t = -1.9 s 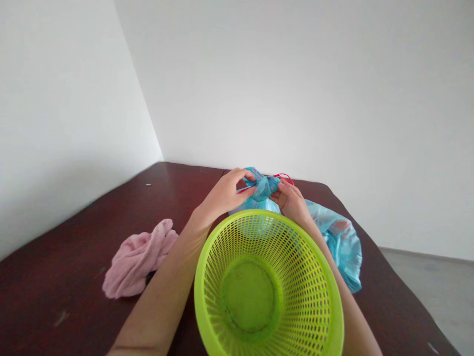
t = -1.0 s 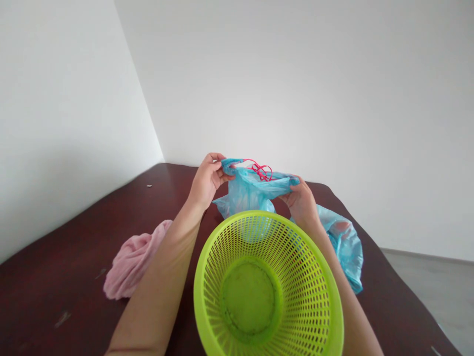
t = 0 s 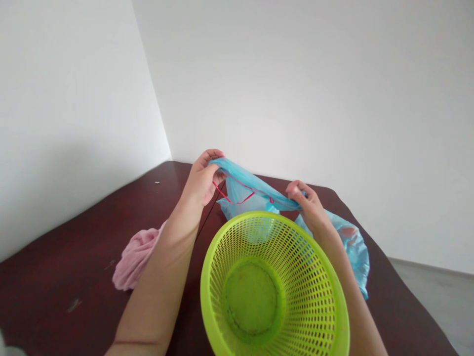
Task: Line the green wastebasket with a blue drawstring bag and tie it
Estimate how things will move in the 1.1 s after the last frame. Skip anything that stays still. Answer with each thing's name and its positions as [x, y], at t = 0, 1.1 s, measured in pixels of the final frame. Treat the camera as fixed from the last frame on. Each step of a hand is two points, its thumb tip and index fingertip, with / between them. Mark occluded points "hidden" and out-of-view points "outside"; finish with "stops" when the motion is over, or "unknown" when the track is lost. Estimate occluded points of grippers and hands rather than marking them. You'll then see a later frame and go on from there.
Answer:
left hand: [225, 165]/[219, 157] [223, 145]/[228, 173]
right hand: [293, 187]/[291, 195] [295, 180]/[287, 186]

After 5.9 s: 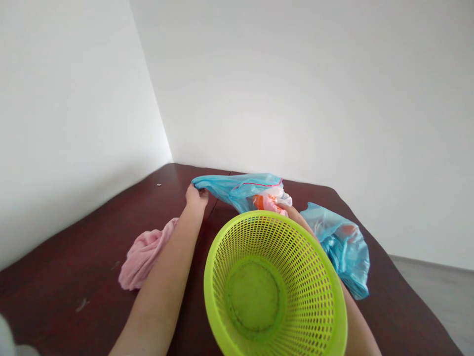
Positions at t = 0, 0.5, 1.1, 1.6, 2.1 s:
blue plastic bag with red drawstring: hidden [241, 196] [243, 202] [219, 191] [213, 187]
white plastic bag with orange print: hidden hidden [304, 203] [290, 199] [248, 199]

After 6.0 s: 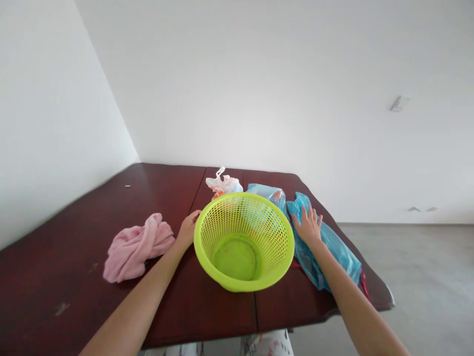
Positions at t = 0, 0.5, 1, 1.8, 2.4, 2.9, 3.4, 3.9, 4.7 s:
blue plastic bag with red drawstring: [267, 199] [260, 188] [254, 176] [235, 168] [238, 171] [237, 170] [243, 168] [251, 169] [238, 170]

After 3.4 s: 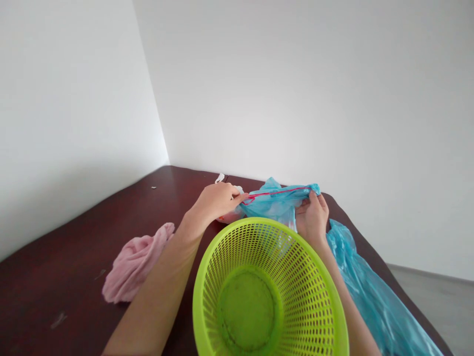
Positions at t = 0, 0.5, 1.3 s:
left hand: [250, 195]/[236, 206] [234, 173]/[222, 193] [263, 199]/[262, 201]
right hand: [309, 187]/[311, 195] [324, 188]/[324, 198] [273, 197]/[278, 194]

